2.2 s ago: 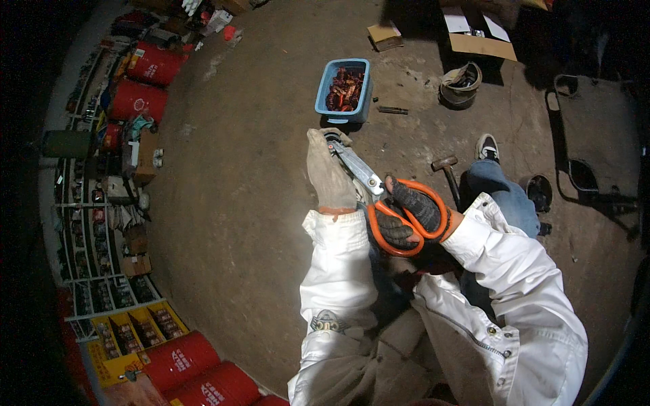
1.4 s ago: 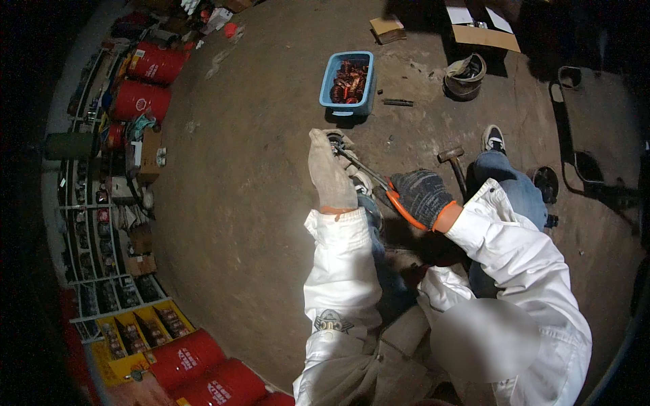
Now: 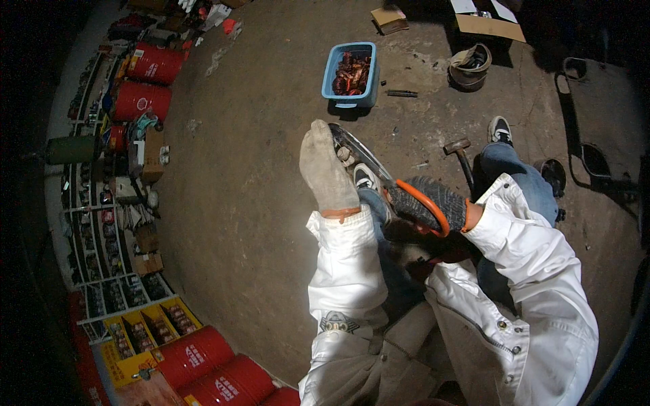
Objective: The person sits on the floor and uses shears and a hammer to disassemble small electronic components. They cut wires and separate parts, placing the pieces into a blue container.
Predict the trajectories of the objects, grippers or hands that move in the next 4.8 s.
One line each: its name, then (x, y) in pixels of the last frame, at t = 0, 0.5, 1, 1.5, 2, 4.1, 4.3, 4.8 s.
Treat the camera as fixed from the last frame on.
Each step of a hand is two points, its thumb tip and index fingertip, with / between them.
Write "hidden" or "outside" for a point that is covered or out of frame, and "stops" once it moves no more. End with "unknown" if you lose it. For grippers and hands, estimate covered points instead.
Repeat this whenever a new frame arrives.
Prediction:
orange-handled shears: (392, 182) (396, 185) (399, 190) (398, 188) (398, 180) (396, 177) (399, 175) (438, 127)
small black electronic component: (334, 138) (334, 143) (339, 145) (340, 143) (348, 143) (342, 145) (343, 145) (401, 169)
left hand: (316, 124)/(331, 133) (306, 133)/(332, 137) (310, 128)/(340, 135) (311, 131)/(340, 133) (322, 125)/(354, 132) (307, 135)/(345, 121) (312, 133)/(360, 119) (383, 136)/(423, 144)
right hand: (408, 229)/(383, 199) (407, 221)/(386, 202) (413, 208)/(393, 200) (410, 228)/(390, 207) (402, 209)/(406, 189) (396, 199)/(398, 184) (401, 202)/(394, 183) (411, 163)/(421, 148)

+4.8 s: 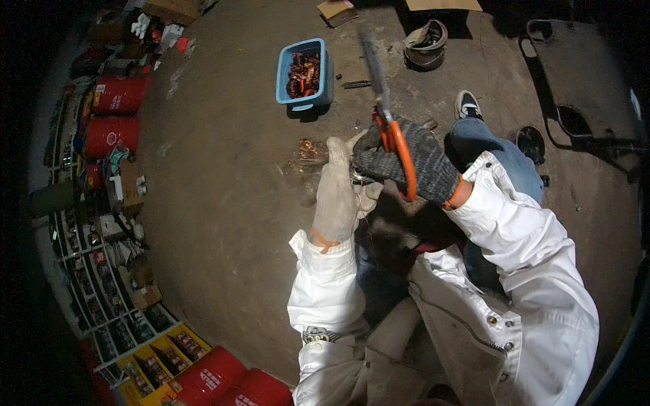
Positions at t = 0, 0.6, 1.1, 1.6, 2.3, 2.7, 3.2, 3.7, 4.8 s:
orange-handled shears: (387, 120) (404, 104) (382, 116) (389, 116) (391, 141) (394, 177) (405, 183) (399, 181) (399, 181)
hammer with dark handle: (431, 125) (431, 125) (431, 125) (431, 125) (431, 125) (431, 125) (431, 125) (392, 127) (383, 140)
small black electronic component: (356, 171) (371, 158) (364, 161) (373, 139) (347, 138) (367, 154) (376, 137) (381, 128) (381, 128)
left hand: (328, 141)/(375, 139) (364, 159)/(372, 131) (367, 166)/(364, 136) (395, 156)/(356, 124) (348, 151)/(357, 157) (363, 168)/(364, 170) (394, 209)/(397, 212) (390, 149)/(389, 151) (399, 152)/(399, 157)
right hand: (363, 163)/(374, 143) (375, 154)/(374, 137) (370, 152)/(374, 129) (382, 141)/(379, 134) (395, 152)/(401, 139) (395, 177)/(397, 174) (408, 192)/(411, 190) (418, 128)/(423, 125) (431, 160)/(437, 168)

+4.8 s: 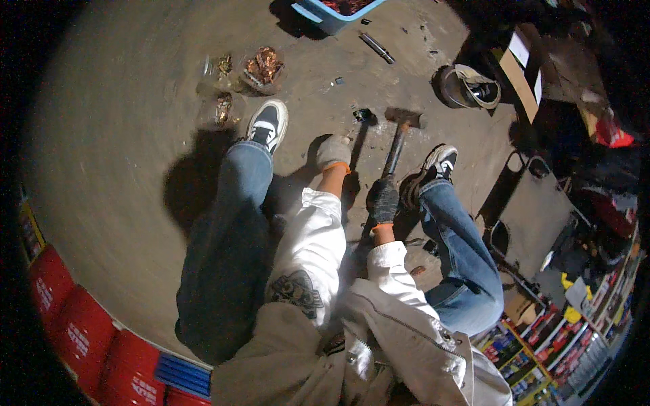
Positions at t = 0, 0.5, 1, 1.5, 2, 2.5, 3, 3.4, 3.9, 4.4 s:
hammer with dark handle: (394, 153) (367, 150) (433, 146) (412, 128) (364, 130) (376, 141) (440, 151) (407, 123) (408, 126) (376, 140)
left hand: (345, 139)/(339, 141) (346, 136)/(344, 139) (350, 138)/(343, 140) (351, 137)/(346, 142) (354, 129)/(348, 134) (353, 131)/(347, 136) (354, 132)/(349, 134) (352, 130)/(347, 134) (355, 125)/(350, 131) (358, 128)/(352, 132)
right hand: (376, 177)/(375, 187) (366, 178)/(367, 181) (394, 172)/(396, 174) (391, 164)/(397, 167) (368, 155)/(369, 160) (382, 174)/(384, 175) (411, 165)/(409, 162) (394, 158)/(399, 158) (387, 156)/(392, 163) (378, 164)/(380, 171)

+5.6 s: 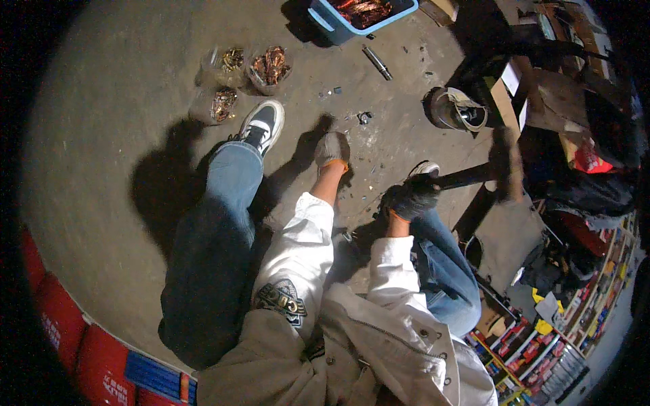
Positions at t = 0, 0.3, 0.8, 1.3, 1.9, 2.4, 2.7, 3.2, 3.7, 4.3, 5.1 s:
hammer with dark handle: (464, 178) (379, 142) (376, 161) (372, 182) stops
small black electronic component: (365, 118) (365, 118) (365, 118) (462, 170) (486, 321) (503, 350) (516, 298) (492, 279) (483, 263) (453, 249) (436, 250)
left hand: (345, 139)/(339, 141) (346, 138)/(339, 141) (355, 133)/(351, 134) (383, 205)/(388, 201) (410, 308)/(442, 279) (431, 332)/(463, 286) (422, 327)/(442, 281) (488, 327)/(520, 316) (485, 316)/(524, 311) (467, 319)/(487, 287) (466, 329)/(462, 287)
right hand: (409, 172)/(409, 172) (361, 174)/(364, 179) (368, 177)/(372, 185) (481, 194)/(473, 155) (493, 364)/(509, 330) (509, 388)/(528, 352) (519, 336)/(535, 312) (506, 316)/(531, 296) outside outside (415, 287)/(446, 273)

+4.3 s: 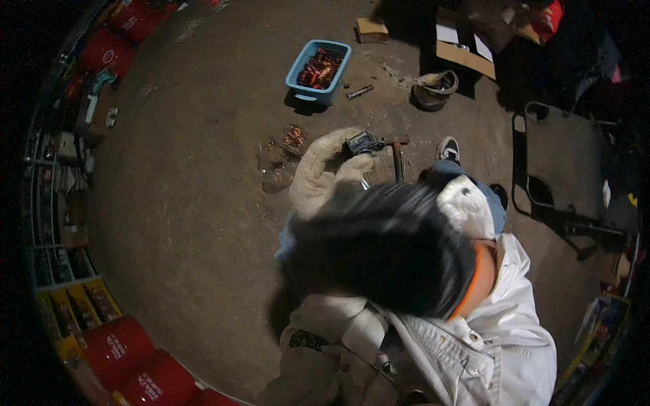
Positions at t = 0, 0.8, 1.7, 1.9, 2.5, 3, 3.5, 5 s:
small black electronic component: (363, 143) (371, 156) (362, 149) (365, 152) (372, 160) (362, 169) (365, 174) (356, 154)
left hand: (360, 157)/(348, 134) (356, 159)/(356, 148) (344, 151)/(349, 146) (352, 155)/(352, 143) (359, 166)/(355, 150) (359, 169)/(368, 154) (362, 177)/(361, 153) (347, 157)/(358, 160)
right hand: (346, 271)/(324, 237) (382, 186)/(368, 156) (378, 147)/(373, 142) (378, 164)/(374, 147) (389, 174)/(377, 145) (376, 183)/(379, 155) (381, 182)/(385, 158) (374, 165)/(376, 146)

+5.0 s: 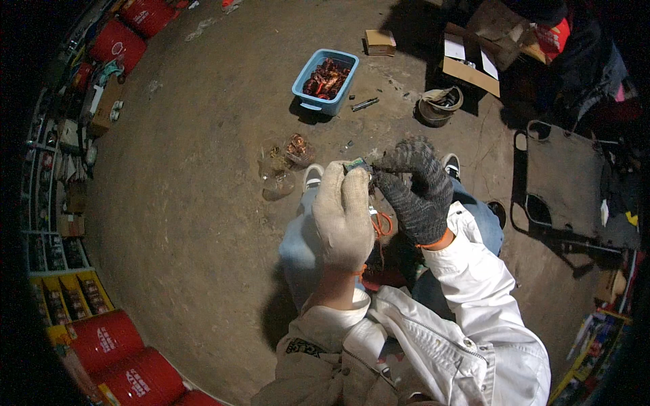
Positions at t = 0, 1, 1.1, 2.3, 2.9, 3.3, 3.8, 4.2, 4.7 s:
small black electronic component: (359, 168) (362, 167) (362, 166) (369, 168) (366, 167) (363, 165) (365, 164) (374, 162) (369, 164)
left hand: (351, 173)/(361, 176) (340, 164)/(354, 172) (340, 164)/(355, 171) (365, 171)/(362, 151) (358, 172)/(367, 151) (355, 172)/(367, 154) (358, 171)/(364, 148) (373, 178)/(374, 147) (369, 176)/(363, 157)
right hand: (377, 182)/(381, 163) (391, 162)/(380, 154) (392, 159)/(382, 151) (377, 195)/(367, 170) (380, 184)/(372, 190) (384, 192)/(376, 188) (379, 179)/(386, 160) (387, 171)/(392, 160) (388, 173)/(395, 158)

